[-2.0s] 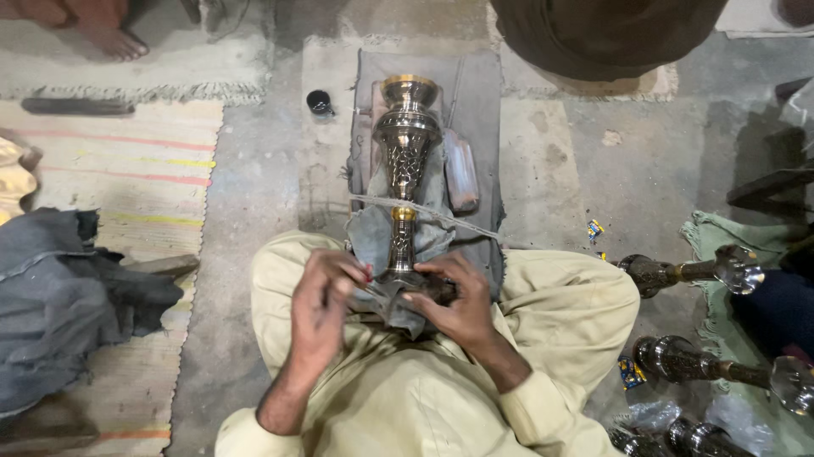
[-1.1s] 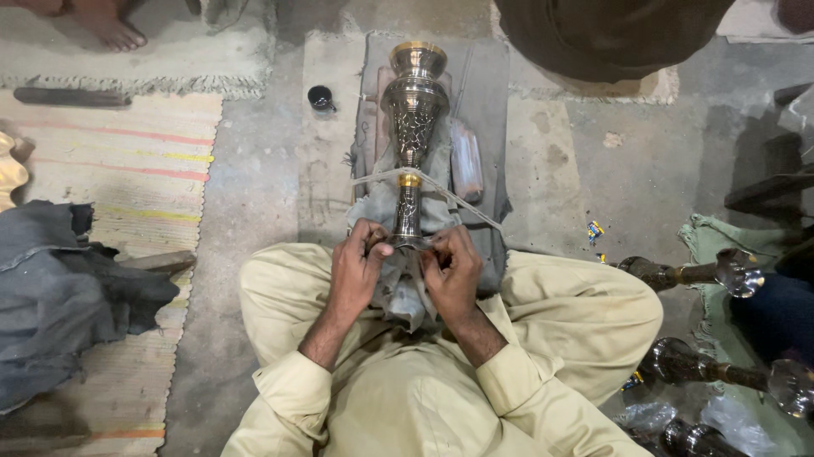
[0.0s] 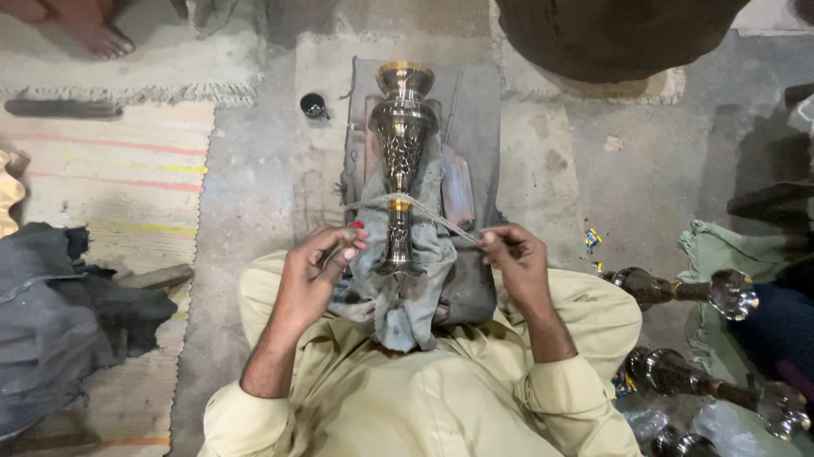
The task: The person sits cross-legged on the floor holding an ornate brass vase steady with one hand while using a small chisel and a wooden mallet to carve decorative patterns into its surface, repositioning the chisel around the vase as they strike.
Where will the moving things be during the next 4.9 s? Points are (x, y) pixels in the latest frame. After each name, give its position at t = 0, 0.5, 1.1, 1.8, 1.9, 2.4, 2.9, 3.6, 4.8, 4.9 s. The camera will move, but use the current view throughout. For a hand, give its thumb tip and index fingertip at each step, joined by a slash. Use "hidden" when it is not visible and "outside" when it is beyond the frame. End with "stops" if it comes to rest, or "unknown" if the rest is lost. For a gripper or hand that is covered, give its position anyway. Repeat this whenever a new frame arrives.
small brown chisel with red band: (343, 241) (372, 222) (382, 213) (424, 215) (424, 214) (423, 217) (422, 217) (420, 219) stops
dark wooden mallet stick: hidden hidden (520, 260) (517, 225) (523, 208) (540, 172) (524, 196) (526, 193) (536, 197) (536, 182)
left hand: (355, 251)/(363, 236) (383, 232)/(381, 207) (394, 223)/(391, 208) (425, 234)/(424, 202) (425, 234)/(422, 201) (427, 238)/(422, 204) (424, 237)/(420, 206) (420, 238)/(418, 208) (418, 242)/(421, 206) (416, 241)/(421, 202)
right hand: (484, 234)/(480, 229) (468, 229)/(459, 216) (508, 251)/(494, 241) (504, 255)/(504, 227) (507, 239)/(508, 214) (521, 204)/(527, 174) (515, 218)/(524, 199) (521, 214)/(533, 194) (540, 215)/(529, 183) (530, 199)/(535, 178)

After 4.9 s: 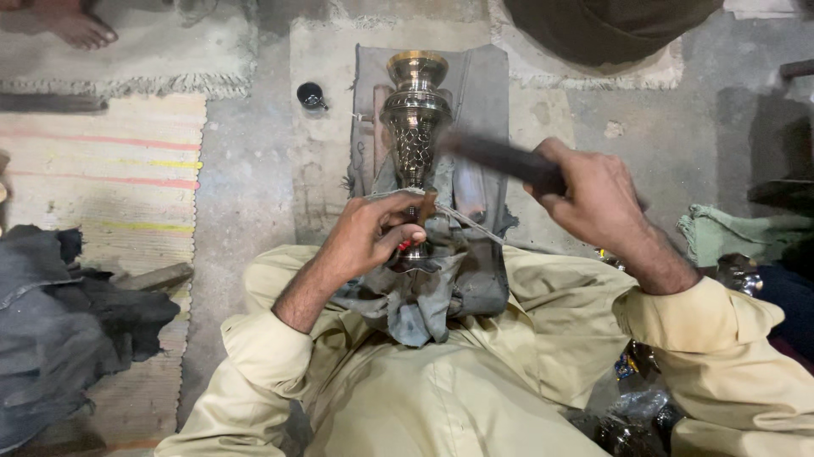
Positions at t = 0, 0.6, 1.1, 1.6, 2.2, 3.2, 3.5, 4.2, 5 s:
dark wooden mallet stick: (541, 170) (540, 140) (536, 128) (525, 138) (523, 176) (547, 147) (548, 159) (523, 179) (532, 175)
left hand: (422, 233)/(425, 193) (417, 231)/(417, 197) (414, 230)/(417, 201) (413, 234)/(416, 208) (428, 229)/(420, 198) (419, 223)/(422, 194) (418, 225)/(422, 196) (428, 228)/(424, 188) (410, 227)/(406, 194)
right hand: (535, 188)/(540, 166) (534, 174)/(546, 147) (530, 159)/(536, 125) (540, 162)/(525, 134) (519, 206)/(519, 175) (552, 166)/(541, 137) (552, 179)/(540, 152) (506, 199)/(516, 177) (531, 186)/(520, 164)

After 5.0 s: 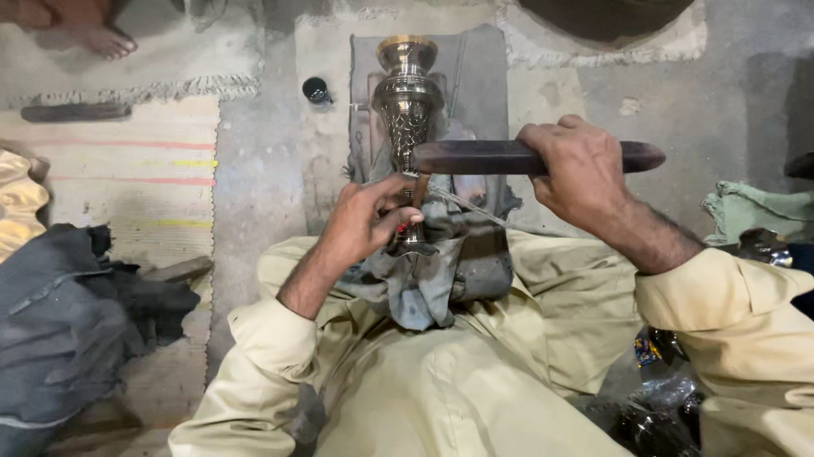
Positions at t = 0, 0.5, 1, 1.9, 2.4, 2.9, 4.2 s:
dark wooden mallet stick: (539, 157) (538, 147) (553, 163) (533, 172) (537, 158) (549, 143) (515, 181)
right hand: (539, 169)/(526, 146) (539, 163)/(541, 142) (551, 175)/(538, 155) (532, 183)/(527, 164) (525, 180)/(536, 159) (535, 170)/(547, 149) (503, 199)/(514, 183)

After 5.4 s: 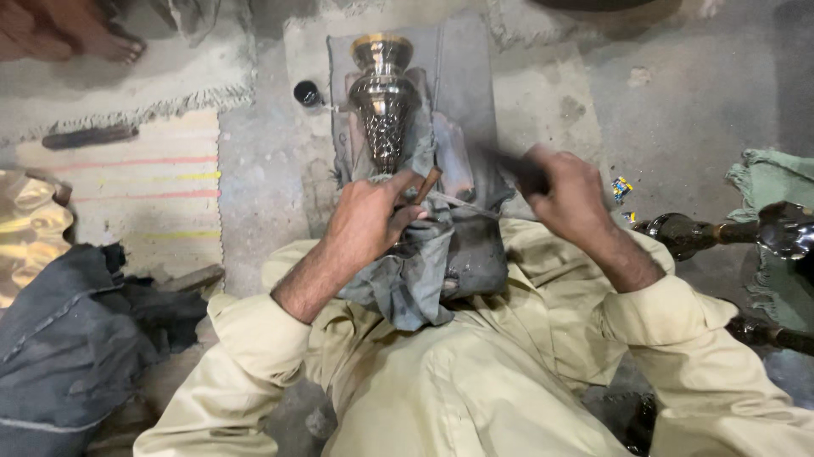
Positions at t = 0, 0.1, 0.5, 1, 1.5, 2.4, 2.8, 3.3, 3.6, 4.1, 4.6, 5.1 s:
small brown chisel with red band: (424, 192) (419, 190) (420, 185) (422, 184) (422, 186) (422, 184) (420, 189) (420, 189) (419, 191) (415, 196) (387, 177) (392, 177)
dark wooden mallet stick: (532, 175) (538, 184) (517, 184) (535, 148) (535, 151) (546, 144) (551, 144) (550, 130) (552, 122) (547, 121) (527, 181) (515, 178)
left hand: (424, 210)/(418, 180) (422, 207)/(415, 176) (420, 205)/(414, 172) (426, 204)/(415, 172) (422, 205)/(416, 173) (423, 207)/(421, 170) (426, 208)/(421, 168) (421, 205)/(417, 171) (422, 211)/(416, 172) (416, 208)/(411, 179) (397, 196)/(389, 169) (406, 182)/(384, 161)
right hand: (523, 184)/(526, 164) (539, 197)/(526, 174) (504, 200)/(513, 182) (524, 174)/(536, 158) (526, 170)/(534, 151) (547, 157)/(545, 135) (555, 153)/(543, 135) (555, 145)/(535, 117) (554, 136)/(534, 109) (542, 139)/(523, 113) (509, 213)/(514, 196) (499, 208)/(503, 194)

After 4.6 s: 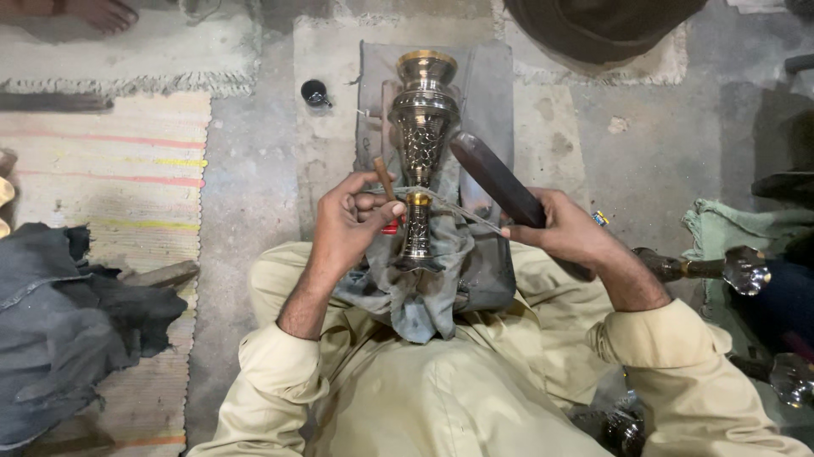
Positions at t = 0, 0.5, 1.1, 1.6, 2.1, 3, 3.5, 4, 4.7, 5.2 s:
small brown chisel with red band: (387, 187) (397, 188) (375, 199) (376, 193) (380, 200) (388, 200) (387, 197) (390, 195) (394, 195) (375, 197)
dark wooden mallet stick: (520, 206) (510, 202) (511, 143) (498, 134) (503, 117) (508, 119) (527, 129) (535, 124) (529, 124) (523, 138)
left hand: (396, 207)/(389, 179) (410, 194)/(391, 170) (391, 201)/(373, 186) (393, 203)/(373, 180) (398, 202)/(378, 178) (403, 203)/(385, 181) (401, 203)/(383, 184) (402, 203)/(384, 184) (405, 204)/(387, 180) (387, 201)/(367, 184)
right hand: (502, 234)/(506, 219) (494, 229)/(496, 216) (494, 144)/(494, 129) (500, 137)/(497, 122) (514, 128)/(512, 108) (517, 126)/(516, 109) (520, 126)/(512, 117) (517, 123)/(511, 117) (523, 133)/(512, 111) (526, 150)/(513, 124)

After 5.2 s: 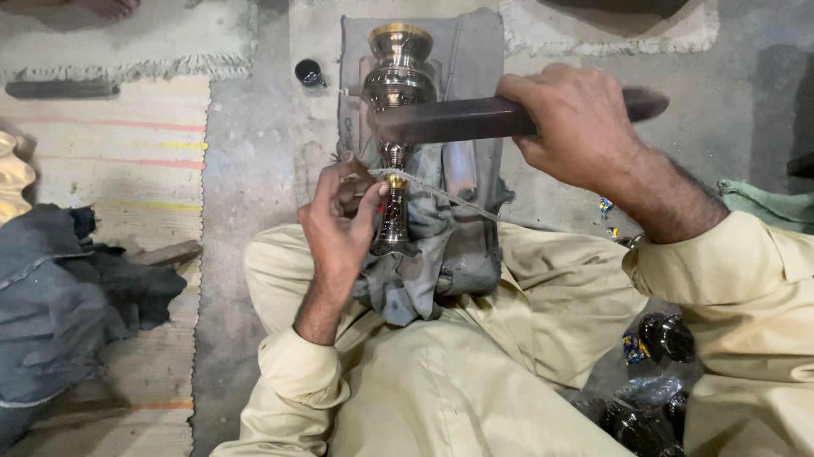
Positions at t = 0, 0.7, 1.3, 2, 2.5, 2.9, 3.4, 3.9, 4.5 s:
small brown chisel with red band: (366, 179) (388, 178) (394, 176) (380, 175) (382, 174) (379, 180) (384, 178) (387, 173) (377, 169)
dark wooden mallet stick: (519, 116) (503, 110) (515, 86) (505, 130) (500, 116) (506, 90) (487, 61) (524, 73) (481, 49)
left hand: (378, 183)/(358, 166) (397, 191)/(378, 161) (405, 191)/(384, 160) (392, 189)/(376, 165) (400, 183)/(378, 162) (398, 183)/(375, 168) (402, 181)/(380, 161) (401, 184)/(382, 165) (392, 180)/(372, 162)
right hand: (521, 128)/(508, 100) (511, 124)/(506, 100) (518, 117)/(511, 89) (506, 155)/(507, 129) (495, 131)/(490, 104) (499, 99)/(487, 88) (494, 84)/(497, 56) (511, 85)/(498, 73) (482, 72)/(484, 40)

